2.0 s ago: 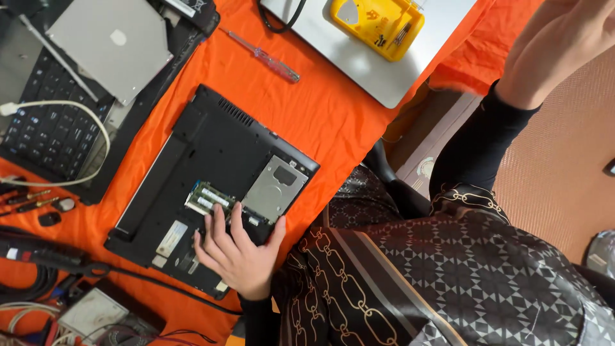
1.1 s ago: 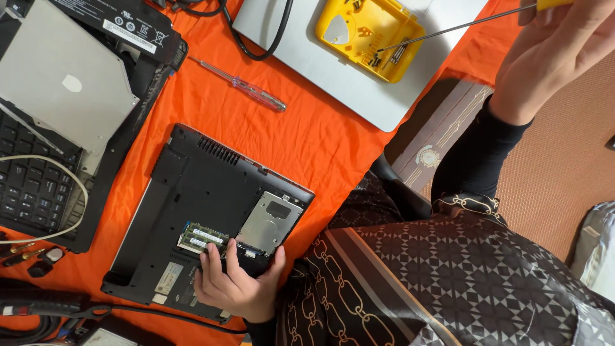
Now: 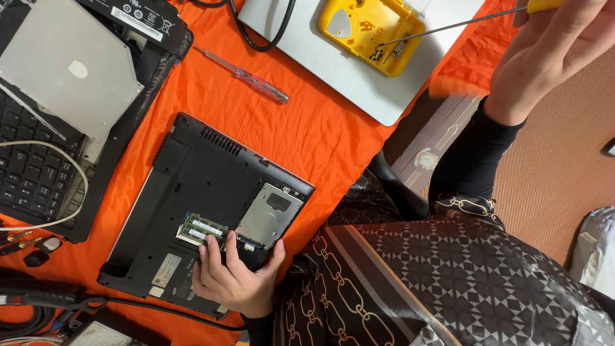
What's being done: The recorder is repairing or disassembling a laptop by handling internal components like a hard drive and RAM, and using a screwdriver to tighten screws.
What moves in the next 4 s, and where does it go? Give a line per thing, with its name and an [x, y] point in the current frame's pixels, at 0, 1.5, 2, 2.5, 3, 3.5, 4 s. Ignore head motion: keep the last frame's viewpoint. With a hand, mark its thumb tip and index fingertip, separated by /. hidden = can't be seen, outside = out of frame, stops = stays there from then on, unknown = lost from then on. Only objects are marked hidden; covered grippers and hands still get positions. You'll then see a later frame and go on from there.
long screwdriver with yellow and red handle: [504, 13] [522, 20] [517, 27] [497, 32] [503, 12] [511, 11] [501, 17]
right hand: [578, 9]/outside [601, 17]/[567, 24] [599, 20]/[570, 22] [579, 29]/[575, 11] [583, 14]/[569, 2] [592, 9]/[563, 11] [581, 20]/[566, 15]

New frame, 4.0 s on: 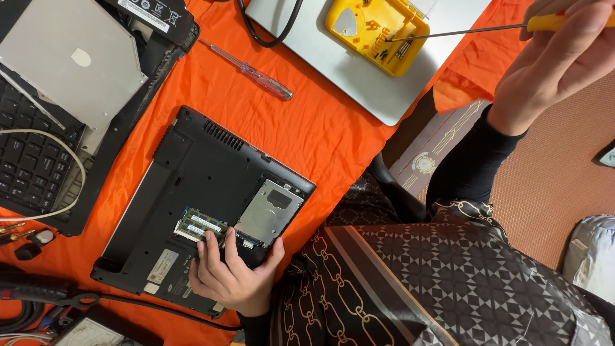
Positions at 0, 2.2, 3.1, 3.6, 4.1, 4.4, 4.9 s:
long screwdriver with yellow and red handle: [505, 27] hidden [229, 233] [222, 226] [222, 226] [223, 226] [218, 232]
tiny screw: [387, 40] hidden [188, 261] stops
left hand: [275, 237]/[228, 232] [265, 228]/[240, 228] [275, 232]/[235, 219] [273, 230]/[235, 216] stops

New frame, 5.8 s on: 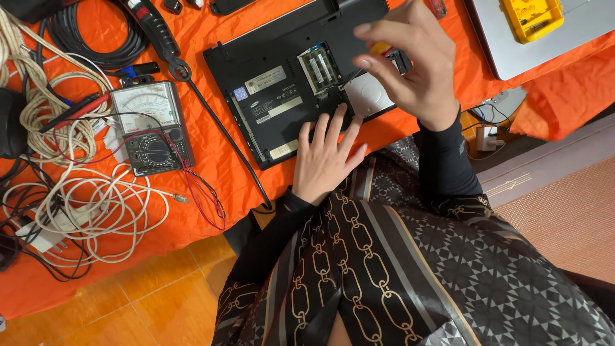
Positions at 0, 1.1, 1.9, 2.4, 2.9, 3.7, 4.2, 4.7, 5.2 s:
right hand: [358, 55]/[370, 23] [372, 41]/[373, 17] [372, 38]/[370, 18] [371, 36]/[372, 10] [373, 34]/[369, 7] [371, 39]/[375, 11] [375, 36]/[376, 8] [366, 43]/[372, 14] [366, 43]/[368, 17]

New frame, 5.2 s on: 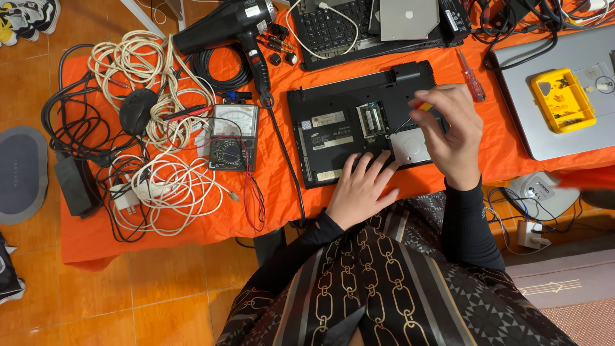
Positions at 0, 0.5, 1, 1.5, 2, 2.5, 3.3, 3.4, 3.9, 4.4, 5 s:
long screwdriver with yellow and red handle: [411, 117] [411, 118] [411, 116] [410, 115] [411, 117] [409, 118] [411, 117] [412, 116] [411, 118] [410, 117] [397, 122]
right hand: [415, 109]/[419, 92] [424, 104]/[421, 91] [420, 106]/[420, 94] [419, 107]/[418, 93] [419, 107]/[420, 92] [417, 110]/[419, 96] [415, 113]/[418, 97] [419, 110]/[418, 95] [418, 111]/[417, 97] [411, 109]/[417, 98] [398, 119]/[403, 105]

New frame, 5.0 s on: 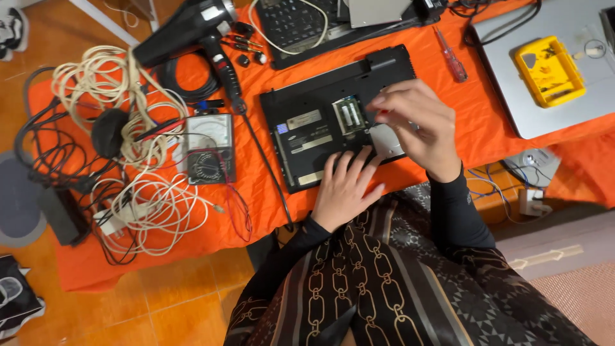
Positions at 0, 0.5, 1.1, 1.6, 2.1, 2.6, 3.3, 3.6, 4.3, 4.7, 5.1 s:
long screwdriver with yellow and red handle: [376, 117] [437, 88] outside outside outside outside outside outside outside outside outside
left hand: [382, 185]/[377, 156] [385, 195]/[369, 161] [373, 199]/[359, 170] [369, 202]/[357, 174] [367, 205]/[353, 178] [368, 206]/[354, 179] [371, 203]/[358, 176] [376, 199]/[365, 168] [383, 196]/[372, 163] stops
right hand: [377, 113]/[380, 100] [449, 89]/[449, 70] outside outside outside outside outside outside outside outside outside

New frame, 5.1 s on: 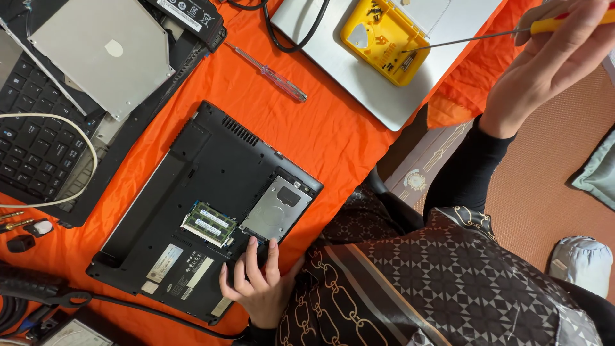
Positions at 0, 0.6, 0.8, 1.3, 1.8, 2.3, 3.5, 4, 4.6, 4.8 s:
long screwdriver with yellow and red handle: [511, 33] [514, 34] [504, 34] [509, 27] [445, 15] [339, 70] [305, 124] [316, 130] [326, 164] [327, 169]
tiny screw: hidden hidden hidden [398, 47] [342, 52] [270, 127] [269, 194] [269, 199] [265, 222] [265, 225]
left hand: [302, 252]/[268, 239] [304, 250]/[269, 238] [304, 249]/[269, 238] [304, 247]/[269, 235] [308, 238]/[268, 236] [304, 223]/[256, 240] [303, 221]/[256, 235] [303, 221]/[257, 231] [301, 221]/[259, 225] [301, 221]/[259, 225]
right hand: [582, 24]/[572, 10] [585, 28]/[566, 22] [576, 30]/[569, 13] [581, 21]/[560, 14] [538, 7]/[510, 28] [417, 36]/[403, 29] [330, 82]/[319, 88] [346, 95]/[338, 97] [367, 154]/[355, 128] [370, 164]/[357, 133]

